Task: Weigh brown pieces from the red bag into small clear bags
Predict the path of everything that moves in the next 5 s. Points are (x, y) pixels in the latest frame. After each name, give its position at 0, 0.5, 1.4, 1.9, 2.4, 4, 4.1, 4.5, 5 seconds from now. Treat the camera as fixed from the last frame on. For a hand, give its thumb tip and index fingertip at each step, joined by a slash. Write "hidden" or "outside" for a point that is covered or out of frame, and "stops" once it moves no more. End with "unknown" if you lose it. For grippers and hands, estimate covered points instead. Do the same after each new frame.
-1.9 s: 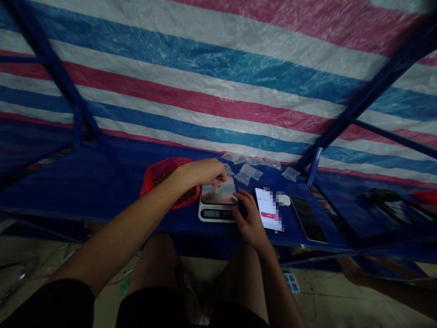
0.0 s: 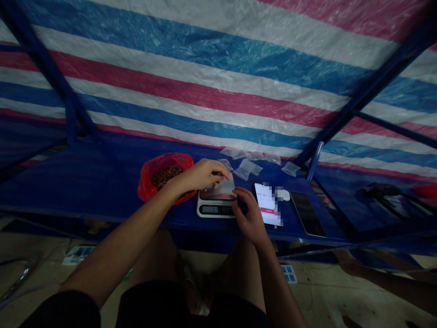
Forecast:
left hand: (224, 178)/(231, 182) (225, 179)/(229, 182) (220, 181)/(228, 180) (198, 197)/(199, 198) (192, 198)/(193, 201) (189, 177)/(190, 178) (178, 185)/(181, 182) (174, 182)/(180, 183) (205, 173)/(211, 175)
right hand: (234, 203)/(232, 192) (234, 203)/(232, 192) (234, 203)/(232, 192) (220, 198)/(217, 197) (209, 193)/(209, 196) (235, 181)/(232, 184) stops

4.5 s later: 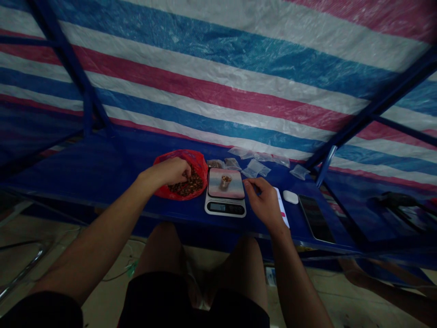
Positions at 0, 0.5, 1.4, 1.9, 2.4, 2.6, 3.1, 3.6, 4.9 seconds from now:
left hand: (184, 177)/(189, 179) (215, 170)/(221, 173) (228, 177)/(234, 177) (228, 172)/(237, 176) unknown
right hand: (246, 182)/(242, 184) (247, 180)/(243, 182) (242, 181)/(238, 183) (240, 181)/(236, 182) (235, 182)/(231, 181) (236, 182)/(232, 181) (245, 182)/(241, 181) (242, 182)/(238, 180) (239, 181)/(233, 177)

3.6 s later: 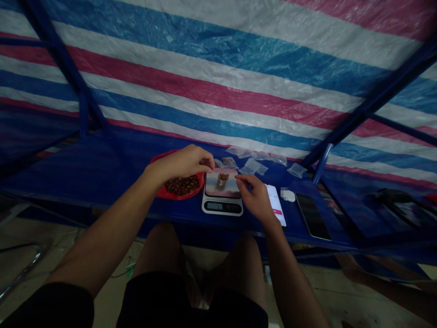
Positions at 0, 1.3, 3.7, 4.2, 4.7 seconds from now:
left hand: (208, 170)/(212, 172) (223, 175)/(230, 177) (186, 165)/(187, 167) (189, 164)/(191, 166) (190, 166)/(193, 167)
right hand: (239, 181)/(234, 179) (235, 180)/(230, 176) (233, 165)/(230, 164) (235, 163)/(232, 166) (230, 164)/(232, 165)

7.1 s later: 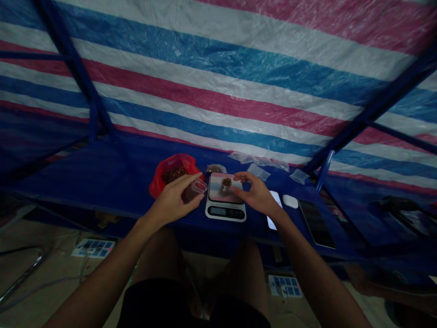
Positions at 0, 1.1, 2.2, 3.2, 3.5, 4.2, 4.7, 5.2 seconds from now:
small clear cup: (225, 186) (219, 183) (212, 182) (221, 191) (220, 193) hidden hidden hidden
small clear zip bag: (196, 189) (204, 188) (200, 189) (197, 192) (193, 194) (203, 194) (202, 197) (205, 202)
left hand: (200, 194)/(202, 174) (211, 194)/(210, 173) (208, 192)/(204, 171) (209, 196)/(205, 191) (205, 197)/(199, 190) (200, 189)/(202, 189) (199, 187)/(199, 190) (207, 194)/(207, 195)
right hand: (232, 187)/(233, 177) (217, 189)/(212, 179) (217, 181)/(201, 179) (208, 194)/(210, 190) (203, 196)/(202, 198) (213, 190)/(212, 196) (212, 193)/(211, 197) (211, 195)/(212, 200)

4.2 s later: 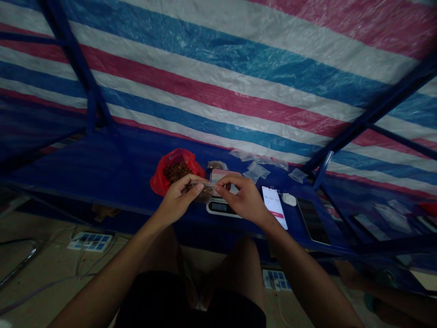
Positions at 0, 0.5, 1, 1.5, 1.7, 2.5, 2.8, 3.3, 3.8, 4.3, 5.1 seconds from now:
small clear zip bag: (205, 190) (204, 193) (207, 199) (207, 202) (209, 196) (206, 157) stops
left hand: (204, 184)/(205, 184) (203, 183)/(202, 186) (211, 189)/(210, 191) (210, 193)/(211, 196) (211, 187)/(213, 190) (186, 150)/(186, 153) (184, 180)/(188, 175) (188, 172)/(190, 168) (185, 169)/(188, 171) (183, 168)/(189, 172) (226, 178)/(231, 183)
right hand: (217, 186)/(216, 192) (216, 189)/(215, 193) (215, 191)/(215, 196) (214, 195)/(213, 200) (218, 190)/(220, 197) (249, 176)/(246, 175) (248, 177)/(244, 178) (248, 183)/(244, 184) stops

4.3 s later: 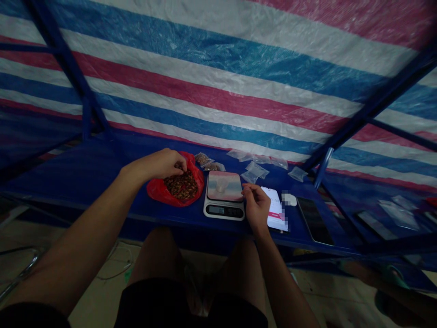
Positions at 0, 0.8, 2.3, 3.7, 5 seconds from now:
red plastic bag of brown pieces: (177, 183) (177, 183) (177, 183) (177, 183) (168, 180)
left hand: (179, 171)/(185, 175) (222, 180)/(227, 184) (229, 181)/(240, 182) (207, 175)/(207, 177) (153, 178)/(152, 167)
right hand: (245, 186)/(242, 187) (245, 186)/(241, 187) (244, 187)/(240, 187) (214, 175)/(221, 180) (190, 180)/(185, 169)

